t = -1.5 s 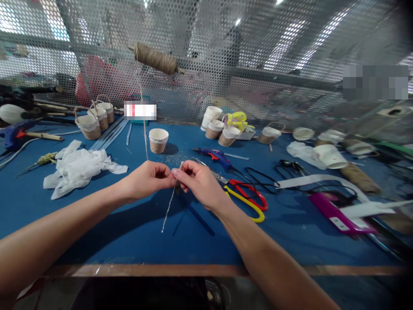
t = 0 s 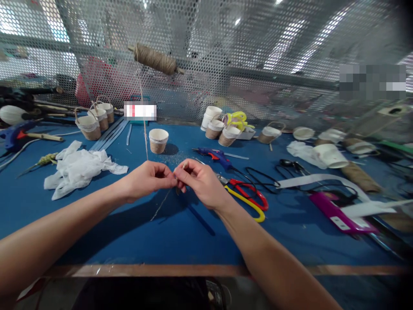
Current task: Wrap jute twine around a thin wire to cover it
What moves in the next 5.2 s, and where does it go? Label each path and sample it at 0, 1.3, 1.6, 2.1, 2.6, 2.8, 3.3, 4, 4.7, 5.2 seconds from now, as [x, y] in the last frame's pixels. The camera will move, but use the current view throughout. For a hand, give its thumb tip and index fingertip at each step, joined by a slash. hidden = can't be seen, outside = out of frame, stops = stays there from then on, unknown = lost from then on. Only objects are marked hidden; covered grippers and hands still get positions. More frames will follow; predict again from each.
left hand: [178, 180]/[171, 184] [177, 181]/[173, 184] [177, 180]/[172, 186] [177, 180]/[170, 186] [180, 179]/[170, 184] [177, 180]/[169, 185] [178, 181]/[171, 186] [176, 183]/[169, 187] [170, 180]/[167, 185] [174, 178]/[169, 185]

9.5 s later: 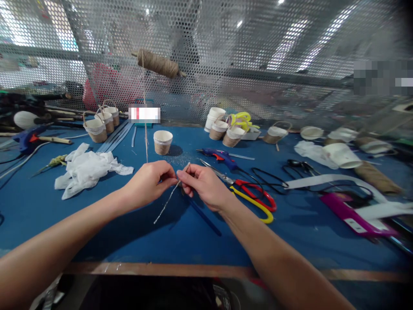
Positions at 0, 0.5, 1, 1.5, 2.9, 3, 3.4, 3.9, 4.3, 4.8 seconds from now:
thin wire partly wrapped in twine: [176, 186] [176, 188] [178, 185] [176, 186] [178, 183] [178, 183] [178, 177] [177, 174] [177, 179] [181, 186]
left hand: [175, 178]/[170, 184] [177, 181]/[173, 184] [176, 180]/[174, 185] [181, 184]/[173, 186] [178, 184]/[173, 185] [179, 182]/[173, 185] [181, 171]/[175, 174] [179, 172]/[175, 174] [182, 177]/[178, 179] [180, 182]/[179, 186]
right hand: [175, 172]/[184, 180] [175, 174]/[184, 183] [176, 171]/[185, 179] [176, 172]/[180, 178] [176, 169]/[183, 178] [175, 171]/[182, 178] [174, 179]/[173, 183] [170, 179]/[177, 183] [181, 176]/[176, 167] [181, 170]/[182, 177]

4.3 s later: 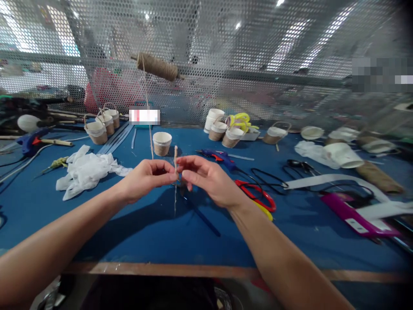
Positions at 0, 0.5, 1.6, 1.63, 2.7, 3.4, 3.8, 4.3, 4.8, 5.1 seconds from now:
thin wire partly wrapped in twine: [176, 179] [179, 186] [174, 187] [174, 186] [173, 189] [176, 193] stops
strand of jute twine: [152, 152] [150, 155] [150, 160] [149, 161] [144, 160] [151, 163] stops
left hand: [180, 177]/[176, 179] [178, 183]/[177, 187] [173, 184]/[171, 189] [172, 184]/[171, 190] [170, 184]/[170, 190] [177, 192]/[173, 196] [175, 191]/[172, 196] [175, 187]/[177, 192] [176, 188]/[176, 193] [176, 188]/[173, 195]
right hand: [179, 176]/[174, 167] [179, 170]/[180, 178] [173, 172]/[178, 179] [173, 172]/[178, 180] [172, 172]/[180, 180] [170, 177]/[179, 184] [171, 174]/[179, 184] stops

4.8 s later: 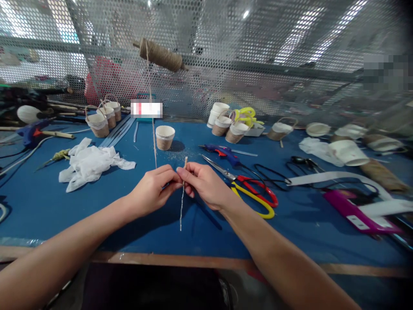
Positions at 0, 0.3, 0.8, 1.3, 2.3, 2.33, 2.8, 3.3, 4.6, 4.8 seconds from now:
thin wire partly wrapped in twine: [183, 190] [181, 188] [180, 190] [180, 188] [177, 186] stops

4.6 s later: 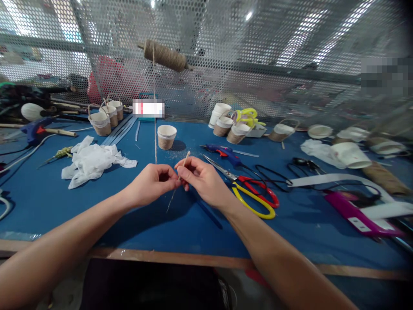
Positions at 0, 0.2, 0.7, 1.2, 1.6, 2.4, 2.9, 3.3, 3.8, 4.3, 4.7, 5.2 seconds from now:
thin wire partly wrapped in twine: [178, 182] [179, 181] [179, 181] [181, 187] [204, 246] [186, 193] [182, 187] stops
spool of jute twine: [165, 56] [166, 56] [165, 56] [168, 54] [168, 40] [165, 55] stops
strand of jute twine: [156, 155] [153, 153] [147, 155] [159, 158] [180, 163] [152, 160] [156, 159] stops
left hand: [183, 182]/[175, 187] [181, 184]/[175, 186] [174, 182]/[172, 186] [188, 186]/[181, 192] [208, 251]/[201, 246] [191, 186]/[183, 192] [184, 184]/[177, 190] [185, 181]/[180, 187] [185, 182]/[177, 187] [184, 181]/[180, 187] [186, 183]/[179, 187] [182, 185]/[178, 189]
right hand: [176, 168]/[179, 174] [177, 168]/[181, 175] [177, 167]/[183, 176] [180, 169]/[182, 177] [180, 160]/[172, 158] [182, 174]/[182, 178] [181, 171]/[185, 178] [181, 169]/[185, 178] [180, 170]/[183, 177] [179, 169]/[185, 175] [177, 170]/[181, 177] [176, 172]/[184, 180]

